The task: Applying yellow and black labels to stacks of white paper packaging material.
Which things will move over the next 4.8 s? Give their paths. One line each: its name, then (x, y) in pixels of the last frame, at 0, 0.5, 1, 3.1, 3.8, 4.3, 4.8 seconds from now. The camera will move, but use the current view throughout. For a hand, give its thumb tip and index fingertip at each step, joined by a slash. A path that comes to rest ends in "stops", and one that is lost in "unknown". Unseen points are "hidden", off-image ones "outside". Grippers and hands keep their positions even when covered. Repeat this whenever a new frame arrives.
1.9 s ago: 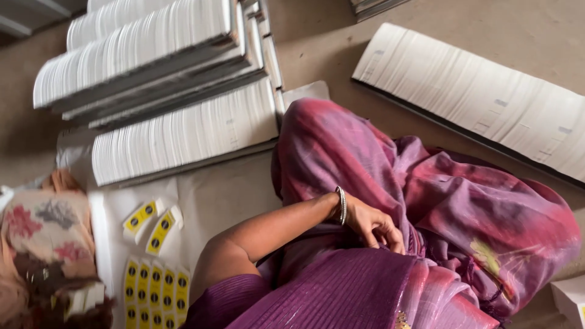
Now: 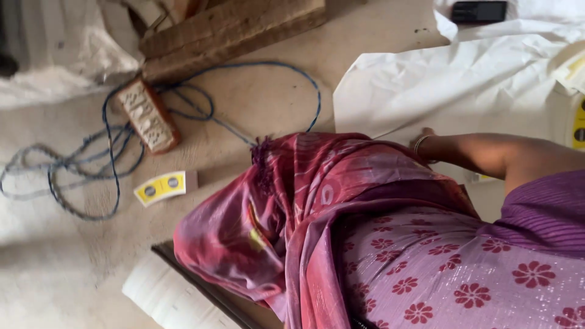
long metal tray packed with white paper blanks: (197, 306) (197, 306) (197, 306) outside outside outside outside
right hand: (397, 152)/(398, 149) (345, 142)/(343, 136) (311, 168)/(301, 157) unknown

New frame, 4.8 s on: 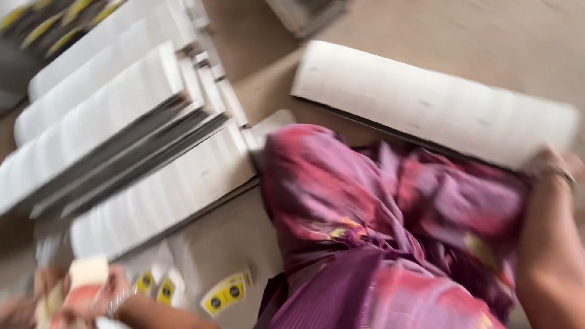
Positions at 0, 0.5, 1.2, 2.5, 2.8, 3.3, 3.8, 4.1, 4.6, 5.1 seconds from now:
long metal tray packed with white paper blanks: (434, 102) (505, 121) (505, 121) (505, 121) (505, 121) (505, 121) (551, 110) (538, 106) (550, 109) (532, 112)
rubber-banded orange and white paper bundle: (84, 288) (428, 122) hidden outside stops
nested empty metal trays: (306, 13) (306, 13) outside outside outside hidden hidden hidden hidden hidden
left hand: (61, 299)/(70, 273) (372, 135)/(377, 133) (315, 27)/(300, 34) outside outside (324, 80)/(308, 76) (353, 66)/(340, 81) (327, 57)/(329, 69) (314, 68)/(330, 68) (316, 69)/(324, 73)
right hand: (548, 146)/(559, 153) (464, 134)/(474, 112) unknown

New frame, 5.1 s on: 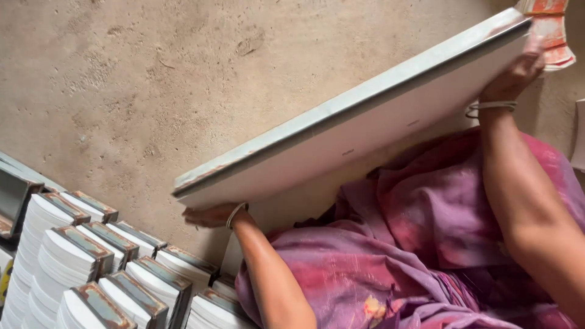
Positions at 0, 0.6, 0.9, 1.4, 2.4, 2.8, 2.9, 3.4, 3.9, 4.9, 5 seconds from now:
long metal tray packed with white paper blanks: (355, 121) (342, 132) (345, 144) (348, 133) stops
rubber-banded orange and white paper bundle: (547, 31) (547, 31) (547, 31) (547, 31) (547, 31) (547, 31) (547, 31) (547, 31) (571, 72) (445, 59) (465, 45)
left hand: (186, 218)/(200, 204) (190, 219)/(208, 211) (197, 207)/(208, 220) (266, 153)/(238, 141) (422, 117)/(411, 87) (402, 86)/(401, 81) (404, 82)/(403, 80) (408, 86)/(401, 82) (429, 115)/(430, 88) (211, 189)/(204, 196) (219, 187)/(209, 198)
right hand: (533, 56)/(518, 44) (509, 56)/(480, 64) (496, 52)/(486, 74) (401, 78)/(410, 46) (424, 82)/(428, 48) (426, 84)/(414, 73) (423, 82)/(414, 73) (489, 42)/outside (562, 49)/(573, 14) (438, 43)/(449, 14) (432, 60)/(434, 34)

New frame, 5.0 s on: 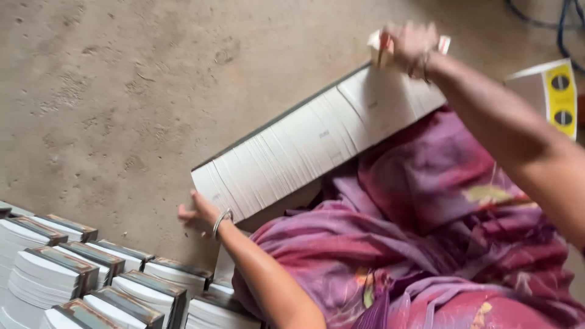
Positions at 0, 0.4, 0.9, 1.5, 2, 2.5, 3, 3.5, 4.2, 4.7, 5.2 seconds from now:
rubber-banded orange and white paper bundle: (404, 50) (387, 36) (327, 95) (255, 135) (184, 121) (290, 113) (286, 115) (203, 142) (164, 131) (214, 188) (293, 129)
left hand: (192, 194)/(180, 209) (199, 182)/(190, 194) (181, 179)/(169, 192) (152, 220)/(147, 220) (172, 189)/(165, 186) (215, 141)/(217, 142) (225, 148)/(223, 146) (198, 183)/(185, 188) (163, 205)/(157, 210) (150, 216)/(147, 215) (228, 126)/(221, 125)
right hand: (381, 62)/(379, 42) (374, 83)/(365, 54) (322, 82)/(318, 67) (252, 142)/(233, 128) (209, 141)/(193, 122) (300, 133)/(282, 107) (301, 134)/(280, 108) (232, 153)/(210, 142) (206, 154)/(184, 135) (241, 189)/(218, 194) (310, 145)/(301, 119)

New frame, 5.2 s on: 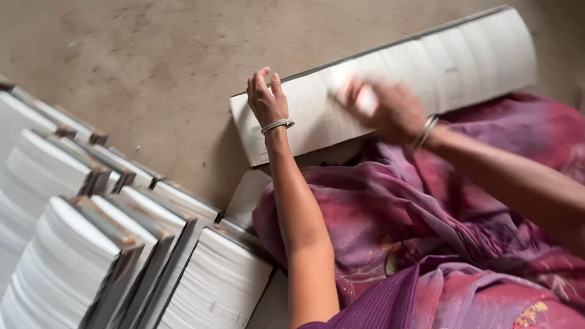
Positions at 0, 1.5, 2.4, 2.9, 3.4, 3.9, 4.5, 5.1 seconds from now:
long metal tray packed with white paper blanks: (384, 84) (384, 84) (384, 84) (381, 79) (397, 55) (392, 59) (384, 62) (387, 82)
rubber-banded orange and white paper bundle: (361, 99) outside (583, 3) outside outside outside hidden hidden
left hand: (272, 75)/(264, 72) (264, 91)/(255, 93) (250, 90)/(246, 91) (245, 103)/(237, 121) (214, 116)/(229, 120) (211, 129)/(223, 110) (211, 132)/(212, 125) (204, 120)/(205, 139)
right hand: (362, 122)/(362, 90) (542, 26)/outside (539, 36)/outside outside/(547, 9) outside/(564, 12) (574, 15)/(550, 23) (560, 22)/(529, 37) (547, 20)/(522, 33)

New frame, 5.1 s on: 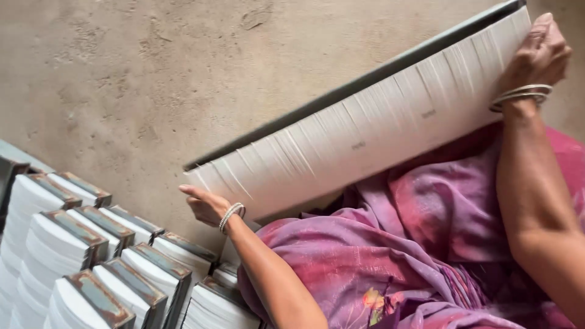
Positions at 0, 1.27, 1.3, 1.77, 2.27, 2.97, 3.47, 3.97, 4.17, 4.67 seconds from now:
long metal tray packed with white paper blanks: (361, 123) (367, 123) (365, 123) (373, 120) (381, 125) (380, 126) (394, 130) (373, 143) (374, 140) (391, 141)
left hand: (181, 193)/(194, 197) (335, 130)/(325, 107) (341, 128)/(330, 105) (254, 152)/(245, 143) (257, 134)/(256, 128) (271, 148)/(259, 141) (292, 148)/(286, 138) (442, 110)/(441, 76) (520, 98)/(541, 58) (511, 117)/(513, 97)
right hand: (548, 29)/(522, 42) (375, 98)/(379, 67) (371, 103)/(373, 72) (397, 98)/(399, 68) (408, 87)/(416, 71) (411, 101)/(415, 79) (395, 113)/(401, 82) (492, 101)/(526, 80) (496, 115)/(515, 99) outside

